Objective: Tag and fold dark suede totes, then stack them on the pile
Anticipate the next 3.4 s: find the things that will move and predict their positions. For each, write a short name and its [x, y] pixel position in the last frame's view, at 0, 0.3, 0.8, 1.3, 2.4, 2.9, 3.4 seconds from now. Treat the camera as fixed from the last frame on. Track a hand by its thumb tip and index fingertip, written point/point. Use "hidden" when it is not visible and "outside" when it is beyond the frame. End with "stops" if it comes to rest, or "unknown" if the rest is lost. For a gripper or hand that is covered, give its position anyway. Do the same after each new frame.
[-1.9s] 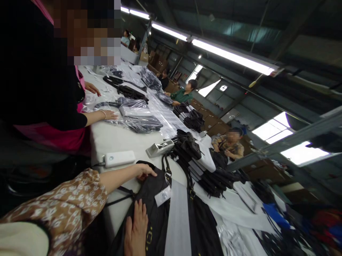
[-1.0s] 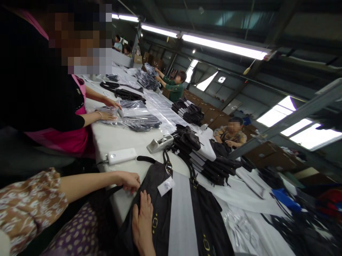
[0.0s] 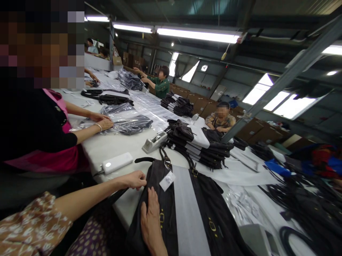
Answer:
dark suede tote with white paper band: [184, 210] [181, 205] [178, 201] [177, 183] [181, 208] [178, 186] [183, 214]
left hand: [145, 184]/[143, 185] [141, 186]/[139, 188] [147, 182]/[144, 184] [149, 184]/[141, 186] [144, 185]/[138, 188] [144, 187]/[141, 189] [144, 185]/[140, 193]
right hand: [145, 203]/[149, 189] [149, 198]/[149, 189] [163, 191]/[162, 185] [151, 188]/[149, 184] [149, 198]/[147, 192] unknown

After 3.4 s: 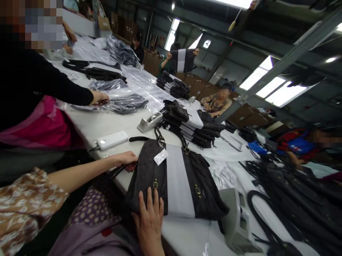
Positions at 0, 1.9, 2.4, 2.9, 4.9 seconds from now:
dark suede tote with white paper band: [175, 181] [191, 179] [243, 140] [206, 118] [202, 122]
left hand: [141, 159]/[137, 166] [174, 149]/[174, 142] [237, 78]/[245, 61] [200, 106]/[197, 103] unknown

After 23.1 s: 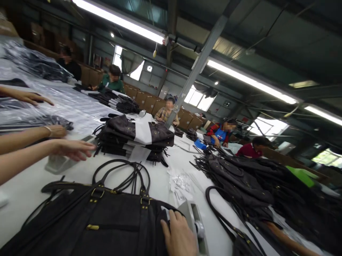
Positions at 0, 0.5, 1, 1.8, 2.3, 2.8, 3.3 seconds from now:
dark suede tote with brass buckles: [107, 228] [109, 224] [107, 220] [108, 221] [107, 218] [110, 221] [123, 219]
right hand: [166, 219]/[167, 211] [142, 183]/[150, 176] [134, 176]/[137, 183] [131, 176]/[132, 176] [108, 180]/[107, 182] [120, 194]/[124, 191] [199, 203]/[198, 206]

